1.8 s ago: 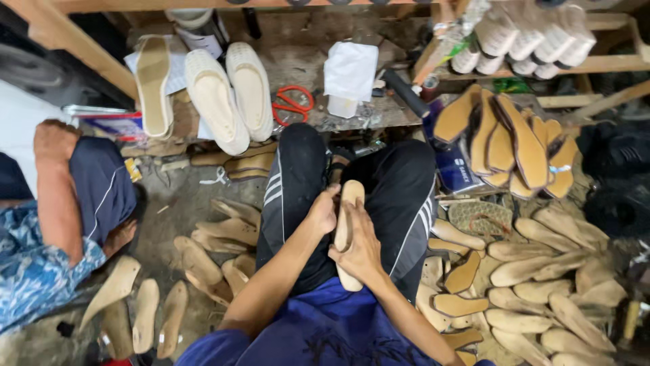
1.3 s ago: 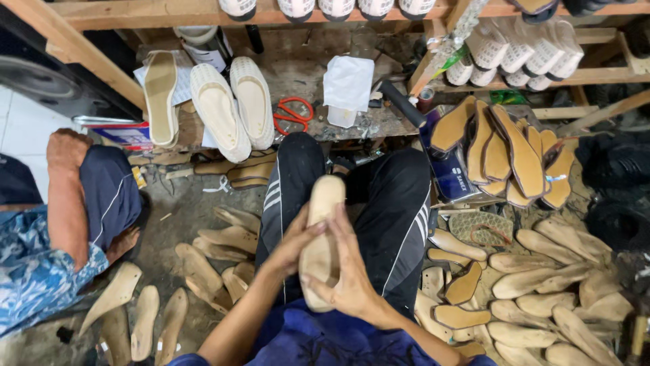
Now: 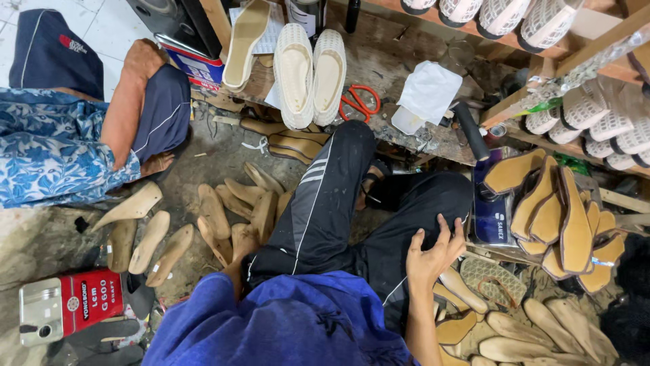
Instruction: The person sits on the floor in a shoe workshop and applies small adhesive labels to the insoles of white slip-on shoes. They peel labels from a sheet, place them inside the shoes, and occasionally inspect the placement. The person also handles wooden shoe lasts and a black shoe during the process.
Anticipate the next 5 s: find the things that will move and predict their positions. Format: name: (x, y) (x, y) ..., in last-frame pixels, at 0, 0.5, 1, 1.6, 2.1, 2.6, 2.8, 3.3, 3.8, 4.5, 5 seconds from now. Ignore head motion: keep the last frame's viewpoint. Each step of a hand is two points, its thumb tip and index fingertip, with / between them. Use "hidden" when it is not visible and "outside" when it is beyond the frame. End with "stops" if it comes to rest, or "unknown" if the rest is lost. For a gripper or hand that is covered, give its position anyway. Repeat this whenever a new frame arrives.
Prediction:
white slip-on shoe with black sole: hidden hidden outside (388, 218) (406, 243) (397, 231) (395, 232) (372, 235) (372, 233) (361, 239) (359, 240)
wooden shoe last: hidden hidden hidden (413, 204) (387, 225) (380, 216) (379, 217) hidden hidden hidden hidden
right hand: (421, 232)/(440, 217) (420, 230)/(438, 214) (423, 232)/(442, 217) (389, 252)/(423, 222) (423, 247)/(391, 235) (413, 235)/(383, 228) (406, 234)/(381, 229) (404, 199)/(408, 196) (392, 168)/(383, 171) (382, 174)/(379, 183) (380, 178)/(375, 188)

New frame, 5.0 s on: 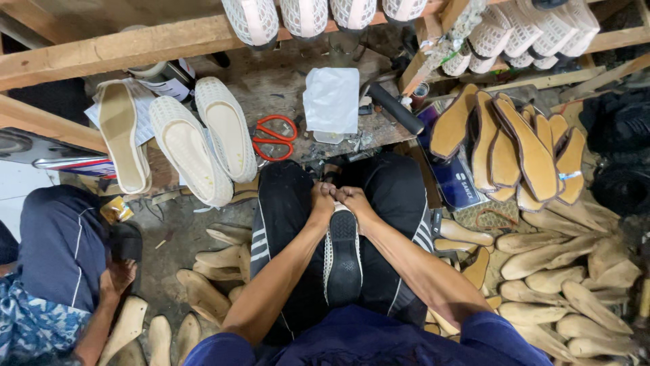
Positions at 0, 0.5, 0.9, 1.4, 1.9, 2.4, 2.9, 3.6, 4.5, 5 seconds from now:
white slip-on shoe with black sole: (342, 254) (344, 257) (340, 260) (338, 262) (341, 259) (344, 262) (354, 257) (256, 206) (256, 147) (224, 136)
left hand: (326, 178)/(333, 180) (327, 179)/(333, 183) (327, 188)/(334, 186) (323, 183)/(330, 189) (328, 176)/(334, 181) (355, 200)/(360, 202) (358, 171)/(362, 186) (225, 228)/(254, 192) (230, 198)/(192, 184) (225, 193)/(193, 180)
right hand: (330, 186)/(331, 198) (329, 189)/(328, 199) (329, 193)/(326, 199) (328, 192)/(327, 202) (331, 191)/(334, 201) (366, 179)/(364, 184) (363, 286)/(353, 274) (332, 304)/(321, 290) (282, 208)/(283, 186) (261, 206)/(269, 155)

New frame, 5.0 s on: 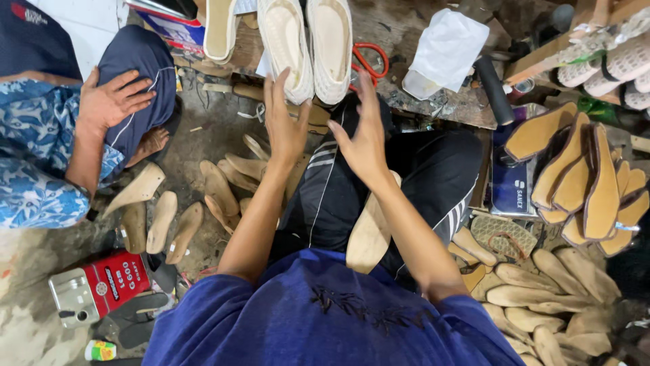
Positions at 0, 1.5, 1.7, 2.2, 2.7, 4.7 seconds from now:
wooden shoe last: (372, 226) (247, 204) (265, 197) (261, 194) hidden hidden
left hand: (305, 99)/(285, 71) (260, 180)/(242, 177) (274, 192)/(256, 183) (279, 196)/(259, 188) (253, 134)/(254, 131) (268, 9)/outside
right hand: (332, 127)/(367, 79) (457, 212)/(487, 206) (465, 221)/(491, 213) (442, 206)/(470, 192) (462, 193)/(480, 185) (348, 29)/outside

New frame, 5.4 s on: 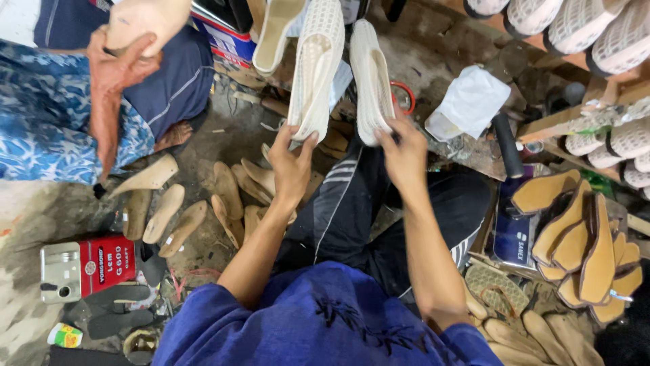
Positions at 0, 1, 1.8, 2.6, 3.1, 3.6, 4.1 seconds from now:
white label sheet: (340, 83) (340, 83) (382, 114) (431, 115) (446, 119) (443, 120) (455, 143)
left hand: (313, 133)/(303, 127) (283, 4)/outside (344, 122)/(352, 118) (396, 129)/(410, 126) (409, 133)/(424, 132) (414, 137)/(432, 128) (402, 154)/(411, 139)
right hand: (378, 132)/(385, 117) (358, 62)/(358, 47) (432, 169)/(450, 145) (435, 157)/(478, 129) (448, 159)/(488, 136) (460, 160)/(496, 141) (461, 161)/(474, 153)

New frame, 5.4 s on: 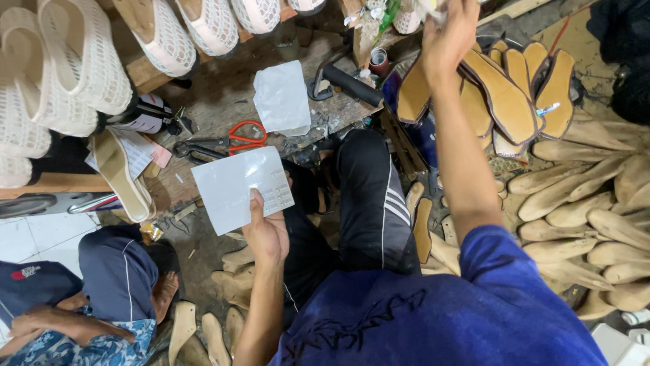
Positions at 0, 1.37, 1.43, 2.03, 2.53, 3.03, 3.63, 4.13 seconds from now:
white label sheet: (243, 188) (229, 152) (227, 149) (248, 164) (254, 176) (233, 193) (237, 186) (243, 184)
left hand: (253, 192)/(255, 171) (240, 163)/(243, 144) (242, 161)/(243, 142) (269, 174)/(271, 153) (265, 186)/(273, 168) (246, 195)/(244, 182) (249, 188)/(249, 175) (252, 185)/(250, 172)

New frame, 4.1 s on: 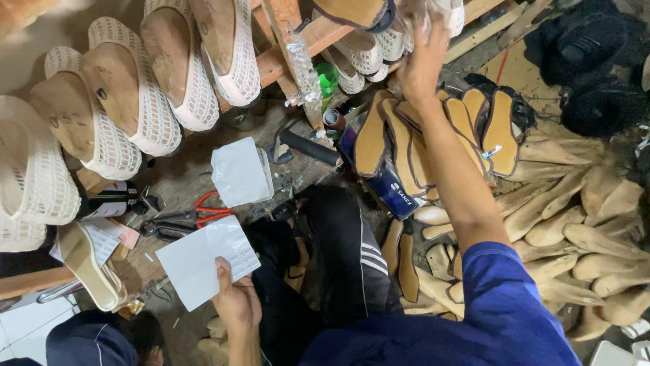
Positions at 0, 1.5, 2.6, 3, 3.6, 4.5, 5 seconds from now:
white label sheet: (208, 261) (210, 246) (211, 244) (209, 247) (218, 242) (215, 242) (210, 244)
small white adhesive label: hidden hidden (244, 242) (245, 239) (259, 235) (281, 229) (264, 193)
left hand: (218, 262)/(216, 247) (236, 244)/(237, 226) (224, 250)/(230, 238) (220, 253)/(222, 240) (235, 251)/(230, 236) (223, 256)/(224, 241) (217, 257)/(211, 241)
right hand: (418, 52)/(422, 10) (252, 266)/(250, 265) (248, 267)/(241, 264) (246, 267)/(239, 261) (247, 267)/(266, 252) (243, 269)/(269, 258) (265, 253)/(280, 188)

